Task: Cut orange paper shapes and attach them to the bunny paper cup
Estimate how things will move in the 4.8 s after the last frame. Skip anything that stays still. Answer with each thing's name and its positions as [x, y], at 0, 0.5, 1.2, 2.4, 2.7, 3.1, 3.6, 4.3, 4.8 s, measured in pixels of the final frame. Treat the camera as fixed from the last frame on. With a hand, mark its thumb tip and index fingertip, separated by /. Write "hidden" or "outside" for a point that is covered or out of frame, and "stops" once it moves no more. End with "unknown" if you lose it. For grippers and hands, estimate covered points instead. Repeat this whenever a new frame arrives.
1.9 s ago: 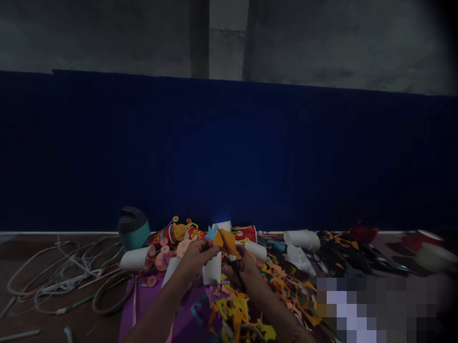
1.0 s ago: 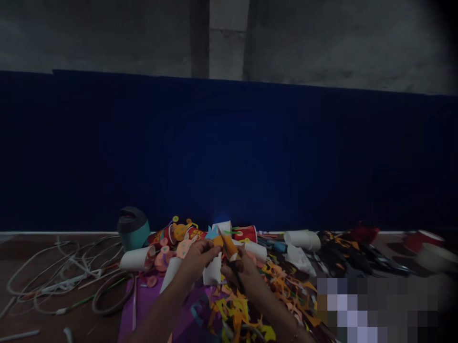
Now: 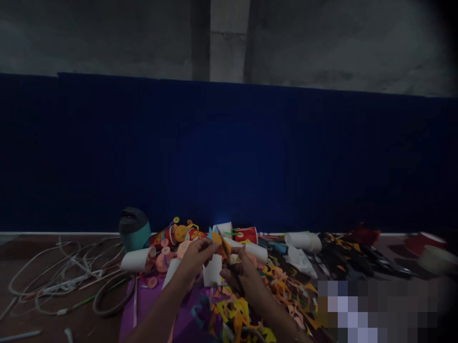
right hand: [220, 270]/[230, 256] [221, 269]/[229, 255] [220, 275]/[228, 260] [220, 276]/[224, 270] [220, 275]/[224, 269] [220, 274]/[225, 268] [221, 272]/[226, 271] stops

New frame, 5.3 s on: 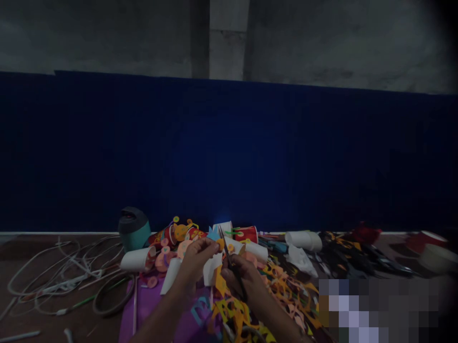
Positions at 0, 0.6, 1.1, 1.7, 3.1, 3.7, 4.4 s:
black-handled scissors: [228, 256] [226, 256] [226, 257] [226, 257] [228, 255] [239, 250] [230, 257]
orange paper piece: [220, 244] [219, 247] [218, 247] [217, 246] [216, 247] [230, 254] [224, 245]
left hand: [221, 243]/[217, 249] [224, 249]/[220, 253] [222, 249]/[218, 254] [219, 247]/[216, 252] [219, 249]/[216, 252] [229, 261]/[227, 258] [223, 250]/[221, 254]
right hand: [221, 274]/[227, 275] [219, 277]/[224, 274] [219, 276]/[226, 276] [220, 274]/[226, 276] [220, 269]/[226, 271] [230, 257]/[233, 262] [219, 274]/[224, 269]

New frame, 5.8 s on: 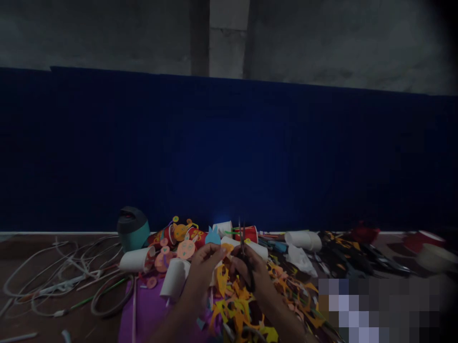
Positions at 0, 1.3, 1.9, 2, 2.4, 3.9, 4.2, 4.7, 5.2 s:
black-handled scissors: [243, 250] [230, 258] [229, 256] [229, 256] [229, 256] [236, 253] [232, 255] [241, 251] [232, 257]
left hand: [227, 250]/[225, 256] [224, 252]/[224, 253] [223, 248]/[221, 249] [222, 246]/[221, 249] [220, 246]/[220, 249] [226, 250]/[224, 253] [226, 250]/[219, 256] [230, 261]/[226, 263] [222, 248]/[219, 253]
right hand: [232, 258]/[234, 258] [220, 271]/[226, 276] [220, 272]/[227, 274] [218, 272]/[227, 275] [218, 273]/[227, 277] [225, 267]/[229, 265] [222, 275]/[226, 272] [232, 261]/[234, 262] [220, 273]/[224, 269]

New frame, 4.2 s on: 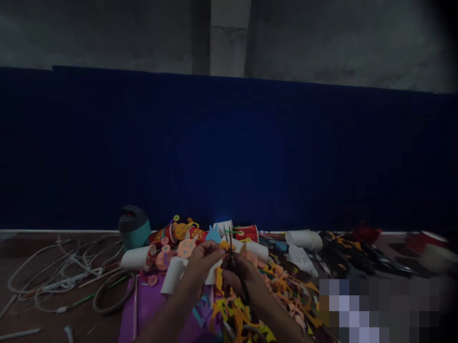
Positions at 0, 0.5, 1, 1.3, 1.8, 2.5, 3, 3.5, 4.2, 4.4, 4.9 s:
black-handled scissors: [232, 254] [241, 250] [231, 256] [231, 256] [230, 254] [229, 254] [227, 256] stops
orange paper piece: [225, 246] [229, 255] [224, 245] [224, 245] [224, 245] [223, 245] [220, 244] [220, 243] [220, 244] stops
left hand: [226, 249]/[219, 255] [230, 259]/[226, 262] [222, 247]/[219, 252] [223, 247]/[219, 253] [223, 247]/[219, 254] [221, 246]/[217, 250] [219, 245]/[216, 247] [219, 243]/[217, 249] [222, 245]/[218, 250] stops
right hand: [221, 274]/[226, 271] [232, 260]/[234, 261] [220, 272]/[224, 268] [220, 272]/[224, 271] [219, 270]/[227, 274] [219, 268]/[229, 275] [218, 272]/[227, 276] [219, 273]/[227, 276] [220, 271]/[226, 276] [221, 271]/[226, 276] [218, 272]/[225, 276]

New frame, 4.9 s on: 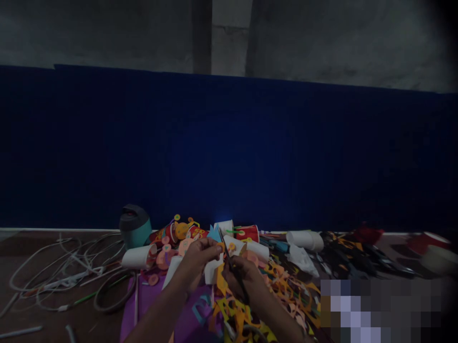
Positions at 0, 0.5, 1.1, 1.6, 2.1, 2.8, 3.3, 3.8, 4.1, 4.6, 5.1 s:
black-handled scissors: [228, 256] [228, 256] [226, 257] [240, 250] [239, 250] [231, 255] [231, 255] [230, 253] [230, 253] [228, 255] [237, 252]
orange paper piece: [221, 247] [220, 248] [219, 248] [229, 255] [229, 249] [226, 246] [226, 245] [224, 245] [224, 245] [220, 248] [226, 264]
left hand: [222, 248]/[218, 251] [221, 247]/[217, 251] [219, 246]/[216, 250] [228, 255]/[229, 258] [227, 251]/[225, 254] [224, 247]/[220, 253] [225, 248]/[221, 252] [224, 245]/[220, 251] [224, 246]/[218, 251] [220, 247]/[217, 252] [228, 267]/[223, 263]
right hand: [219, 272]/[226, 276] [218, 273]/[228, 277] [220, 273]/[227, 277] [232, 257]/[236, 263] [230, 260]/[232, 262] [220, 271]/[226, 272] [221, 269]/[228, 272] [220, 269]/[229, 274] [222, 269]/[228, 276] [221, 270]/[227, 277] [229, 261]/[233, 266]

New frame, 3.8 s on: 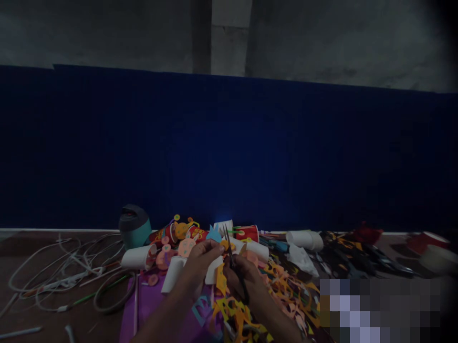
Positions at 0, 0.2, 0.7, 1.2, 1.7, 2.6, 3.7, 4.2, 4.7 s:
black-handled scissors: [230, 253] [230, 253] [228, 255] [237, 252] [242, 249] [244, 249] [233, 253] [230, 255] [228, 255]
orange paper piece: [224, 245] [223, 245] [220, 248] [226, 264] [231, 253] [232, 254] [226, 248] [224, 250] [223, 251]
left hand: [224, 246]/[220, 251] [223, 246]/[218, 251] [220, 247]/[216, 252] [227, 267]/[222, 263] [231, 257]/[230, 257] [232, 260]/[231, 258] [224, 249]/[221, 252] [222, 252]/[218, 253] [221, 252]/[217, 253]
right hand: [220, 269]/[228, 274] [222, 269]/[228, 276] [221, 270]/[227, 277] [229, 261]/[232, 266] [233, 258]/[233, 261] [233, 255]/[236, 259] [223, 269]/[226, 265] [223, 276]/[223, 271] [222, 273]/[227, 279]

